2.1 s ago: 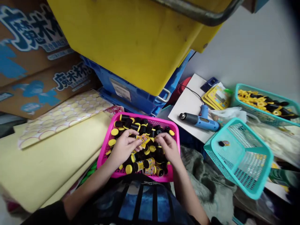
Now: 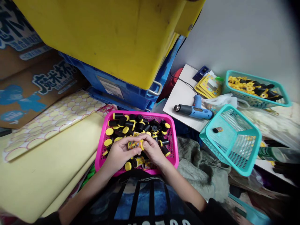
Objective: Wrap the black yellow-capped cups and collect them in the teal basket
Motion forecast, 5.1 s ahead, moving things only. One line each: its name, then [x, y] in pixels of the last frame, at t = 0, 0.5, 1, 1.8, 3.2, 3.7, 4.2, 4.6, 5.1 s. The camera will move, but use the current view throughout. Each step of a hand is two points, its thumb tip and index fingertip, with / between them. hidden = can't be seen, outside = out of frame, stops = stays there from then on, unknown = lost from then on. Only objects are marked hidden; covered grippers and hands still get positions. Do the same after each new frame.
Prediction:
yellow printed wrapper sleeve: [134, 145] [125, 161] [125, 161] hidden hidden hidden hidden hidden hidden
black yellow-capped cup: hidden hidden [163, 133] [146, 137] [148, 140] [144, 141] [149, 133] [145, 136] [138, 143]
yellow printed wrapper sleeve: hidden [138, 138] [140, 139] [128, 134] [132, 136] [133, 135] [137, 139] [136, 140] [135, 143]
left hand: [142, 149]/[141, 141] [135, 145]/[138, 141] [138, 134]/[140, 135] [133, 140]/[133, 137] [131, 136]/[130, 125] [135, 137]/[131, 133] [132, 138]/[136, 134] [134, 137]/[137, 133] [143, 148]/[142, 139]
right hand: [142, 144]/[135, 142] [157, 132]/[150, 127] [157, 138]/[162, 132] [149, 143]/[138, 133] [149, 142]/[140, 138] [142, 147]/[137, 140] [151, 136]/[148, 128] [144, 141]/[146, 133] [146, 138]/[136, 136]

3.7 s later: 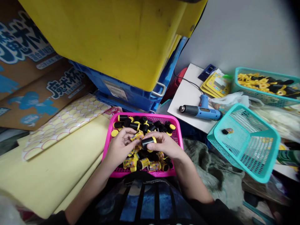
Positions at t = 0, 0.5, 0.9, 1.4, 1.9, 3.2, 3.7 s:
black yellow-capped cup: [149, 142] [153, 135] [149, 137] [142, 145] hidden hidden hidden
yellow printed wrapper sleeve: [137, 137] [141, 141] [141, 142] [139, 145] hidden hidden hidden
yellow printed wrapper sleeve: hidden hidden hidden hidden [142, 135] [139, 133] [140, 149]
left hand: [139, 139]/[136, 134] [136, 140]/[140, 136] [138, 139]/[141, 135] [147, 150]/[146, 140] [144, 160]/[148, 158] [135, 143]/[134, 133] [135, 153]/[140, 125]
right hand: [146, 148]/[141, 141] [155, 138]/[152, 129] [148, 143]/[150, 135] [150, 140]/[140, 138] [159, 130]/[156, 126] [143, 133]/[145, 138] [139, 148]/[137, 145]

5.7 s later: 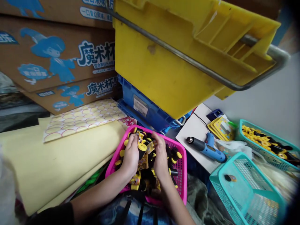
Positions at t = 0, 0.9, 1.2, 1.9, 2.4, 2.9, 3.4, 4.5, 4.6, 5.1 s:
black yellow-capped cup: hidden [138, 148] [139, 150] [161, 151] [157, 152] [156, 158] [155, 165] hidden hidden hidden
yellow printed wrapper sleeve: hidden hidden hidden [149, 150] [153, 151] [153, 158] [152, 164] hidden hidden hidden
yellow printed wrapper sleeve: hidden hidden hidden hidden hidden [157, 147] [157, 147] [159, 156] [159, 157] [158, 158]
right hand: [158, 144]/[152, 135] [139, 147]/[140, 144] [136, 153]/[137, 145] [166, 152]/[162, 147] [162, 156]/[158, 147] [167, 158]/[154, 154] [165, 168]/[155, 161] [171, 152]/[161, 155] [169, 152]/[158, 153] [160, 158]/[156, 162]

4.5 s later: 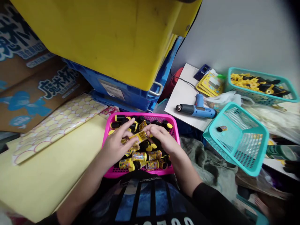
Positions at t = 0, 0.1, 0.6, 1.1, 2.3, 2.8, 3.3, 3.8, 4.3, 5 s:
black yellow-capped cup: hidden hidden [151, 138] [147, 135] [148, 129] [144, 132] [136, 140] [137, 143] [131, 153] [124, 168]
yellow printed wrapper sleeve: [140, 136] [140, 137] [139, 139] [136, 128] [136, 133] [138, 135] [132, 141] [132, 144] [128, 154] [121, 168]
yellow printed wrapper sleeve: hidden hidden hidden hidden hidden hidden hidden [142, 125] [142, 126] [135, 139]
left hand: [136, 140]/[136, 124] [133, 143]/[138, 137] [133, 145]/[136, 146] [130, 129]/[124, 125] [130, 134]/[133, 130] [134, 136]/[135, 131] [142, 144]/[139, 135] [133, 141]/[138, 136] [143, 155]/[147, 151] [133, 134]/[127, 128]
right hand: [149, 129]/[145, 134] [146, 130]/[142, 134] [140, 139]/[141, 142] [140, 130]/[138, 134] [151, 127]/[149, 126] [142, 136]/[142, 130] [142, 136]/[132, 133] [162, 122]/[153, 123] [144, 124]/[147, 127] [148, 136]/[142, 137]

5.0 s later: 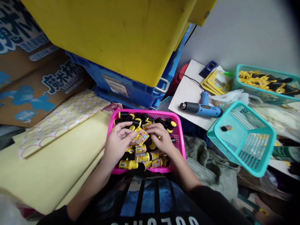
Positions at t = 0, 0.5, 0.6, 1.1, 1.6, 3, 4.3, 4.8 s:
black yellow-capped cup: hidden hidden hidden [157, 123] [152, 132] [150, 139] [143, 136] [139, 142]
yellow printed wrapper sleeve: [141, 137] [140, 134] [137, 135] [138, 135] [140, 138] [140, 141] [133, 138] [136, 142]
left hand: [139, 132]/[132, 125] [142, 134]/[137, 129] [139, 132]/[136, 131] [138, 134]/[139, 132] [138, 137]/[142, 134] [139, 136]/[142, 132] [142, 142]/[139, 131] [147, 147]/[144, 137]
right hand: [153, 134]/[147, 135] [151, 126]/[149, 132] [159, 120]/[157, 123] [159, 124]/[159, 121] [154, 132]/[153, 125] [150, 135]/[149, 138] [144, 143]/[144, 133] [146, 139]/[135, 134]

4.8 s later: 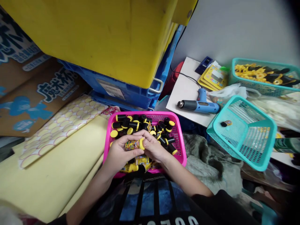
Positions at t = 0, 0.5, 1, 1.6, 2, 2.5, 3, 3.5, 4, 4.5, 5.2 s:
black yellow-capped cup: hidden hidden hidden hidden hidden hidden [142, 129] [141, 132] [136, 139] [143, 150] hidden
yellow printed wrapper sleeve: hidden hidden hidden [145, 130] [137, 134] [124, 133] [131, 135] [133, 134] [131, 140] [140, 150] hidden
left hand: [144, 149]/[141, 139] [145, 152]/[144, 143] [148, 150]/[149, 140] [145, 132]/[140, 123] [138, 134]/[133, 128] [122, 130]/[122, 128] [129, 134]/[129, 133] [132, 134]/[132, 129] [140, 142]/[137, 134] [149, 154]/[149, 144] [128, 142]/[127, 144]
right hand: [142, 142]/[133, 137] [143, 144]/[139, 139] [150, 129]/[151, 121] [146, 132]/[144, 124] [144, 126]/[144, 123] [152, 122]/[151, 121] [145, 131]/[147, 123] [139, 138]/[141, 129] [141, 135]/[133, 133] [146, 139]/[141, 135] [136, 137]/[138, 137]

